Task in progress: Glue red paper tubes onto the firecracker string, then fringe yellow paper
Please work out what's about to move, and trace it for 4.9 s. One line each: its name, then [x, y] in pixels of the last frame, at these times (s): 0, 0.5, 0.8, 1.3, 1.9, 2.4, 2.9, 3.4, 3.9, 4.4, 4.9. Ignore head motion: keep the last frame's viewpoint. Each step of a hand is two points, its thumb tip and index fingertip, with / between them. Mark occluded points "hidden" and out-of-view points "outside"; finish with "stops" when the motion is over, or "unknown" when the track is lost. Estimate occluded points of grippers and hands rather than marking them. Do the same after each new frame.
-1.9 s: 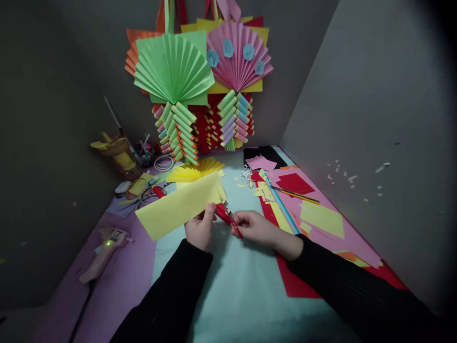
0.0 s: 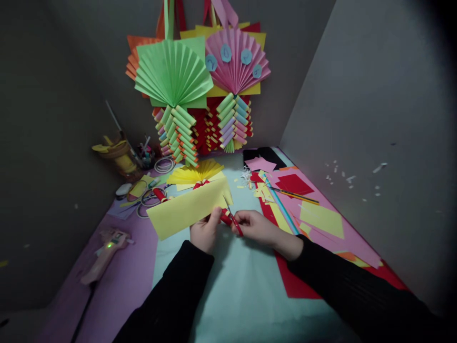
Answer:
yellow paper strip: [189, 208] [193, 208] [194, 208] [197, 208] [178, 206] [184, 206] [185, 206] [188, 206] [191, 207] [194, 209] [197, 209]
left hand: [220, 207]/[220, 221] [221, 210]/[223, 220] [222, 210]/[224, 220] [224, 211]/[226, 219] [208, 202]/[210, 205] [216, 205]/[217, 213] [217, 206]/[218, 213] [219, 208]/[220, 216] [221, 209]/[221, 221] [222, 210]/[224, 217] [224, 211]/[226, 219]

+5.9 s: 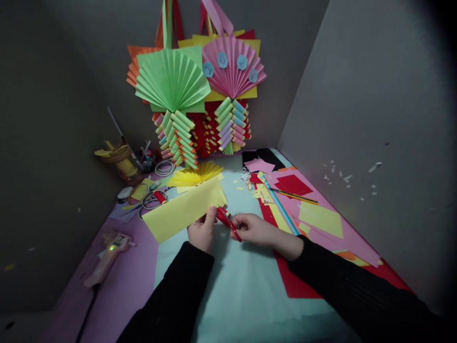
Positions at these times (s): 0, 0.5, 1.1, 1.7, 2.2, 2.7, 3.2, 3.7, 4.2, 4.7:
yellow paper strip: [185, 209] [186, 208] [188, 208] [191, 209] [193, 210] [195, 210] [198, 209] [197, 210] [203, 211] [213, 211]
red-handled scissors: [226, 221] [227, 221] [228, 220] [229, 220] [230, 220] [232, 220] [234, 218] [233, 219] [258, 200] [259, 193]
left hand: [215, 207]/[216, 214] [216, 208]/[217, 217] [219, 208]/[220, 218] [220, 210]/[221, 221] [222, 212]/[223, 220] [222, 212]/[224, 215] [224, 213]/[226, 220] [223, 212]/[223, 219] [229, 215]/[230, 229] [233, 220]/[235, 225]
right hand: [229, 237]/[236, 233] [230, 235]/[237, 233] [229, 234]/[236, 233] [228, 234]/[236, 233] [227, 234]/[236, 233] [228, 232]/[237, 231] [229, 230]/[237, 230] [229, 231]/[236, 230] [250, 209]/[240, 203] [259, 201]/[243, 196]

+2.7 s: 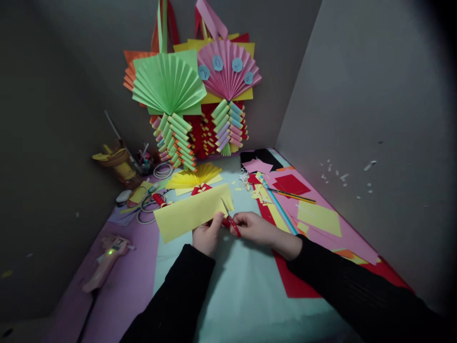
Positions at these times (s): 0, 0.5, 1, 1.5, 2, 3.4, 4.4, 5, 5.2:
yellow paper strip: [193, 212] [197, 211] [196, 212] [202, 213] [212, 213] [216, 212] [217, 217] [216, 220] [216, 221]
red-handled scissors: [231, 221] [232, 220] [231, 220] [256, 201] [256, 194] [254, 193] [253, 198] stops
white earbud case with strap: [124, 196] [124, 196] [124, 196] [124, 196] [124, 196] hidden [167, 306] [134, 321] [121, 316]
left hand: [220, 214]/[223, 216] [223, 215]/[225, 222] [221, 214]/[222, 220] [227, 217]/[229, 230] [231, 222]/[234, 226] [128, 197]/[127, 199] [176, 302]/[176, 284] [143, 319]/[134, 307] [130, 315]/[116, 299]
right hand: [227, 233]/[236, 233] [227, 231]/[236, 231] [228, 232]/[235, 232] [248, 210]/[238, 204] [257, 202]/[241, 197] [253, 198]/[241, 200] [251, 205]/[249, 206] [248, 205]/[240, 203] [248, 205]/[240, 203]

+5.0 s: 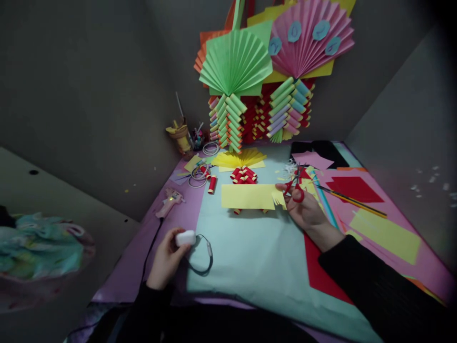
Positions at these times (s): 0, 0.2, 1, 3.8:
white earbud case with strap: [186, 238] [178, 233] [175, 229] [176, 226]
left hand: [189, 242]/[183, 234] [182, 236]/[173, 225] [180, 235]/[170, 222] [175, 229]/[168, 216]

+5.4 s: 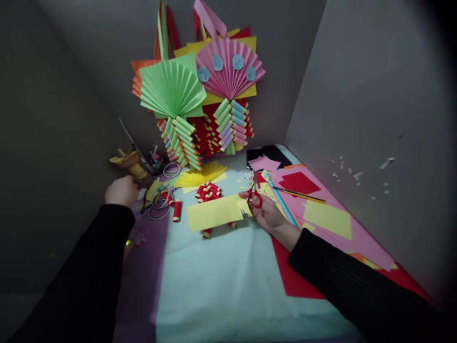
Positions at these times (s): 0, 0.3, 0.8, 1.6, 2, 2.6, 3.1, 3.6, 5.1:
yellow paper strip: [218, 212] [223, 195] [204, 199] [189, 206] [191, 207] [192, 207] [192, 207] [190, 208] [194, 209]
red-handled scissors: [254, 194] [264, 187] [252, 195] [227, 223] stops
left hand: [148, 181]/[145, 186] [240, 246]/[237, 245] [224, 209]/[224, 222] [213, 207]/[219, 215] [217, 210]/[220, 219] [216, 209]/[219, 220] [215, 209]/[219, 218] [214, 209]/[218, 216] [217, 211]/[221, 220]
right hand: [251, 197]/[244, 195] [261, 190]/[255, 189] [251, 200]/[241, 194] [228, 242]/[229, 238] [227, 240]/[231, 236] [227, 238]/[231, 235] [225, 238]/[228, 236] [225, 240]/[227, 238] [228, 239]/[233, 239]

